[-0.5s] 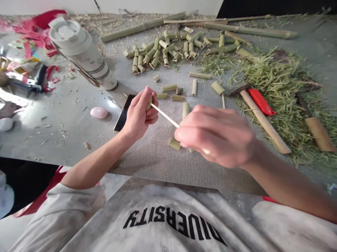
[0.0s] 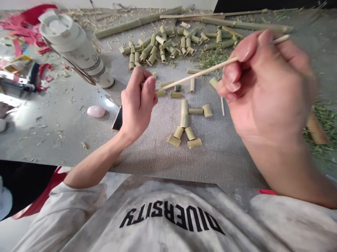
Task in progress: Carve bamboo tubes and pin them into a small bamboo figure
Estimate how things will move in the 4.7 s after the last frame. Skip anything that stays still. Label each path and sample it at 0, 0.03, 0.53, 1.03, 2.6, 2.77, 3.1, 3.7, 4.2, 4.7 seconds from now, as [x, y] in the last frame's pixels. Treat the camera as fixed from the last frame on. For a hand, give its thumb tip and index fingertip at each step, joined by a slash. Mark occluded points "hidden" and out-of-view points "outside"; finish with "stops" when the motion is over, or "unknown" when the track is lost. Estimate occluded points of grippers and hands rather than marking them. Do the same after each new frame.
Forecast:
long thin bamboo stick: hidden hidden hidden [242, 173] hidden hidden [253, 100] [242, 90] [238, 89] [238, 91]
short bamboo tube with side hole: hidden hidden hidden hidden [116, 157] [136, 155] [146, 162] hidden [157, 104] [153, 100]
left hand: [154, 72]/[153, 92] [155, 72]/[156, 92] [157, 52]/[158, 81] [163, 123]/[161, 139] [106, 129]/[121, 142] [131, 131]/[143, 155] [146, 130]/[156, 156] unknown
right hand: [251, 38]/[233, 76] [257, 32]/[235, 73] unknown

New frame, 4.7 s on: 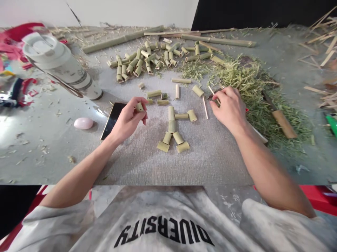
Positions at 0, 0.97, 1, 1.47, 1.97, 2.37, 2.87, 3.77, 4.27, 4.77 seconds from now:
long thin bamboo stick: [216, 96] [220, 104] [220, 104] [220, 104] [220, 104] [220, 104] [220, 104] [220, 104] [220, 104] hidden
short bamboo tube with side hole: [140, 108] [142, 120] [142, 119] [143, 115] [145, 115] [145, 115] [146, 114] [153, 116] stops
slim green bamboo tube: [163, 102] [163, 102] [163, 102] [163, 102] [161, 102] [154, 109] [155, 111] [159, 115] [163, 116] [163, 116]
left hand: [145, 114]/[148, 106] [149, 122]/[150, 116] [147, 123]/[150, 115] [146, 119]/[145, 110] [146, 120]/[150, 105] [146, 120]/[149, 107] [147, 121]/[149, 109] [152, 120]/[154, 115] [154, 119]/[155, 113] [158, 119]/[159, 112]
right hand: [211, 102]/[211, 101] [207, 84]/[205, 89] [206, 82]/[203, 84] [192, 78]/[186, 69] [165, 101]/[160, 105] [154, 113]/[148, 110] [156, 116]/[153, 113] [162, 114]/[160, 115] [163, 104]/[163, 107] [185, 110]/[184, 107]

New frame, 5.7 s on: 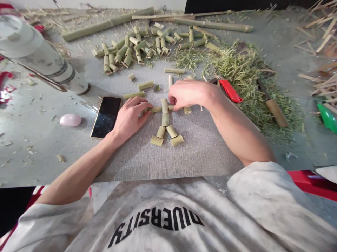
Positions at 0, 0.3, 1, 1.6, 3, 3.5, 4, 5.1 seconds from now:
thick pale bamboo tube: [165, 106] [165, 106] [165, 106] [165, 106] [140, 94] [144, 87] [135, 90] hidden
short stubby bamboo tube: [187, 110] [187, 110] [191, 103] hidden [191, 101] stops
left hand: [149, 111]/[153, 108] [150, 112]/[152, 107] [149, 112]/[151, 107] [148, 111]/[151, 109] [135, 108]/[135, 100] [138, 112]/[141, 102] [137, 108]/[136, 102] unknown
right hand: [176, 109]/[179, 108] [181, 103]/[180, 100] [191, 102]/[190, 100] [159, 103]/[164, 103] [213, 63]/[216, 65] unknown

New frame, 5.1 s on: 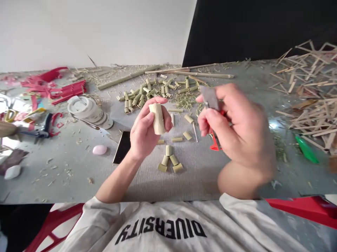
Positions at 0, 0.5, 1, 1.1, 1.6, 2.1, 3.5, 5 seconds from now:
thick pale bamboo tube: [157, 119] [158, 116] [157, 115] [158, 115] [160, 119] [159, 118] [153, 124] [151, 163]
red and black utility knife: [212, 119] [177, 116] [175, 116] [175, 116] [172, 120] [170, 120] [160, 129] [175, 183]
left hand: [155, 109]/[167, 103] [158, 109]/[164, 105] [156, 109]/[167, 109] [158, 110]/[168, 111] [161, 114]/[168, 118] [158, 112]/[168, 116] [153, 121]/[153, 135] [151, 163]/[153, 167]
right hand: [206, 108]/[198, 109] [175, 118]/[184, 126] [172, 117]/[180, 126] [172, 118]/[175, 126] [171, 122]/[169, 127] [168, 122]/[167, 127] [163, 132]/[161, 138] [157, 168]/[162, 176]

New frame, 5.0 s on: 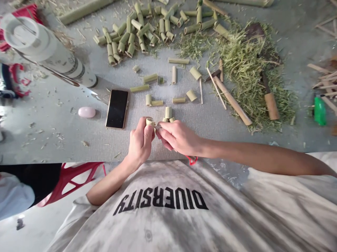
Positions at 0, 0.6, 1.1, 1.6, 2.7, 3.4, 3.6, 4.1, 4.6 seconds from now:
thick pale bamboo tube: [150, 125] [138, 133] [146, 130] [142, 125] [145, 123] [148, 124] [148, 122] [153, 123] [152, 122]
red and black utility knife: [178, 145] [184, 161] [156, 134] [152, 130] [180, 152] [190, 152] [187, 151] [197, 151] [181, 144]
left hand: [151, 124]/[153, 129] [138, 138]/[143, 129] [145, 131]/[151, 134] [143, 127]/[147, 127] [147, 126]/[149, 123] [149, 127]/[153, 124] [151, 125]/[152, 121] [155, 128]/[157, 123] [154, 125]/[155, 124]
right hand: [158, 130]/[163, 138] [146, 138]/[153, 145] [156, 135]/[163, 143] [151, 131]/[157, 140] [153, 129]/[160, 138] [156, 130]/[164, 140] [156, 128]/[163, 138] [160, 130]/[167, 140] [160, 130]/[168, 137]

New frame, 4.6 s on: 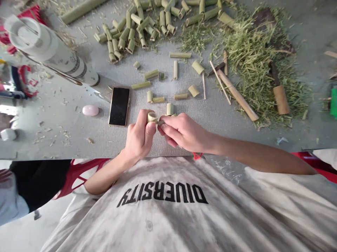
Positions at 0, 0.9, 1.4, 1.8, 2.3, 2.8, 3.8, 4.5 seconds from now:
thick pale bamboo tube: [152, 118] [154, 115] [148, 114] [152, 5] [170, 40] [167, 51] [164, 57] [162, 58]
red and black utility knife: [182, 140] [162, 121] [199, 143] [230, 79] outside [217, 38] [227, 33] [223, 35]
left hand: [154, 121]/[156, 121] [155, 119]/[156, 118] [151, 116]/[144, 112] unknown
right hand: [160, 126]/[168, 133] [160, 123]/[167, 131] [157, 117]/[169, 130] [173, 21]/[194, 56] outside/[217, 25] [202, 45]/[199, 48] [192, 56]/[192, 66] [188, 57]/[189, 67]

